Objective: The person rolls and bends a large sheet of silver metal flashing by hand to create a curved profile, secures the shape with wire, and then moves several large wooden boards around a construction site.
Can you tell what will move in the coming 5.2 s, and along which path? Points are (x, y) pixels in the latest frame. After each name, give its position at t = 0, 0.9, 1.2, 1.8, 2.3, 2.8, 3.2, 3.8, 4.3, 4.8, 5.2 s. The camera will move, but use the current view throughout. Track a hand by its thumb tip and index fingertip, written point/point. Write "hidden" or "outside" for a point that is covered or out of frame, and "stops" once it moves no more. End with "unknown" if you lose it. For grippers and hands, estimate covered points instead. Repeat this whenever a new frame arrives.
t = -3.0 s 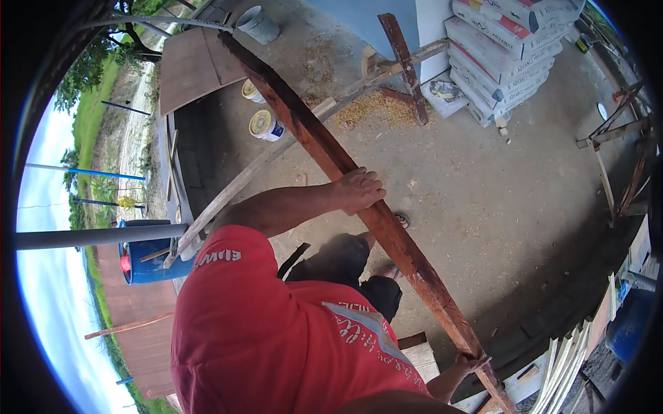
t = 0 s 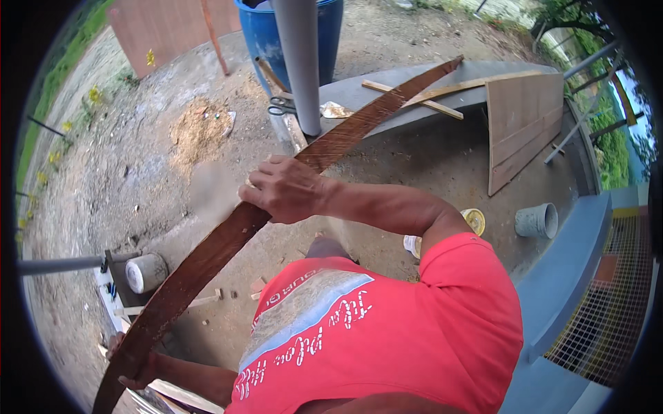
long reddish-brown wooden beam: (240, 225) (212, 294) (206, 304) (256, 294) (261, 294) (269, 294) (189, 337) stops
left hand: (124, 378)/(113, 359) (153, 326)/(159, 327) (169, 313)/(173, 316) (170, 323)/(179, 324) (232, 339)/(231, 342) (250, 365)/(248, 362) (286, 413)/(287, 412) outside outside (165, 377)/(155, 364) (171, 374)/(169, 366)
right hand: (269, 203)/(259, 191) (311, 224)/(299, 215) (305, 254)/(295, 242) (274, 286)/(270, 279) (266, 297)/(264, 290) (268, 301)/(259, 290) (364, 335)/(366, 324) (252, 373)/(254, 361) (234, 393)/(242, 381) (223, 395)/(236, 387) (230, 398)/(240, 396)

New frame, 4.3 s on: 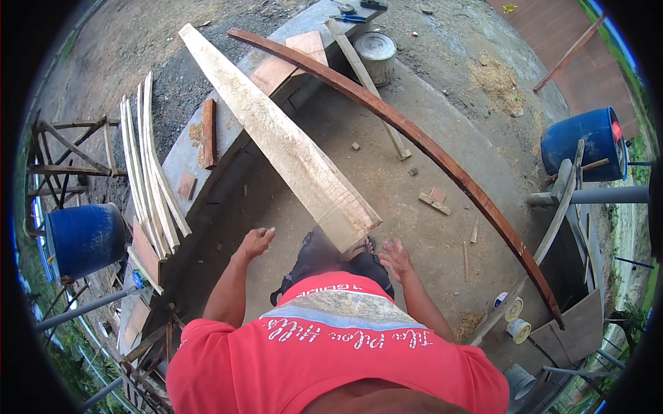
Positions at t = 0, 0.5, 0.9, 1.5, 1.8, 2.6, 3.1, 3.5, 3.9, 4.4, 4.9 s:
wide pale wooden plank: (275, 135) (292, 147) (287, 150) (291, 143) (328, 167) (416, 259) (446, 277) (456, 296) (450, 289) (455, 297) (446, 286)
left hand: (274, 229)/(270, 232) (283, 115)/(288, 93) (278, 122)/(279, 116) (291, 125)/(289, 117) (330, 149)/(324, 140) (432, 248)/(413, 234) (457, 264)/(442, 250) (471, 287)/(457, 275) (468, 278)/(455, 264) (465, 279)/(446, 271) (473, 295)/(463, 280)
right hand: (388, 241)/(390, 239) (356, 225)/(373, 234) (357, 236)/(354, 246) (369, 227)/(372, 239) (413, 246)/(404, 256) (432, 287)/(431, 282) (458, 299)/(453, 295) (466, 314)/(463, 315) (457, 302)/(446, 299) (463, 314)/(460, 310) (433, 346)/(428, 347)

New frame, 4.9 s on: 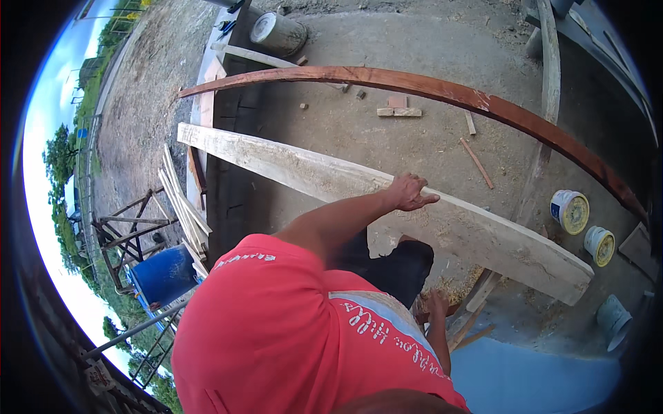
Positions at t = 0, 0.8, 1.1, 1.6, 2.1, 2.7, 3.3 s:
wide pale wooden plank: (388, 199) (317, 166) stops
left hand: (435, 201)/(422, 185) (287, 205)/(284, 207) (288, 248)/(283, 250) (270, 226)/(268, 227) (247, 205)/(245, 206) (248, 235)/(258, 238) (297, 273)/(299, 267)
right hand: (437, 289)/(436, 291) (386, 213)/(407, 204) (393, 250)/(410, 245) (358, 323)/(357, 331) (271, 272)/(282, 270) (275, 287)/(279, 287) (329, 309)/(329, 309)

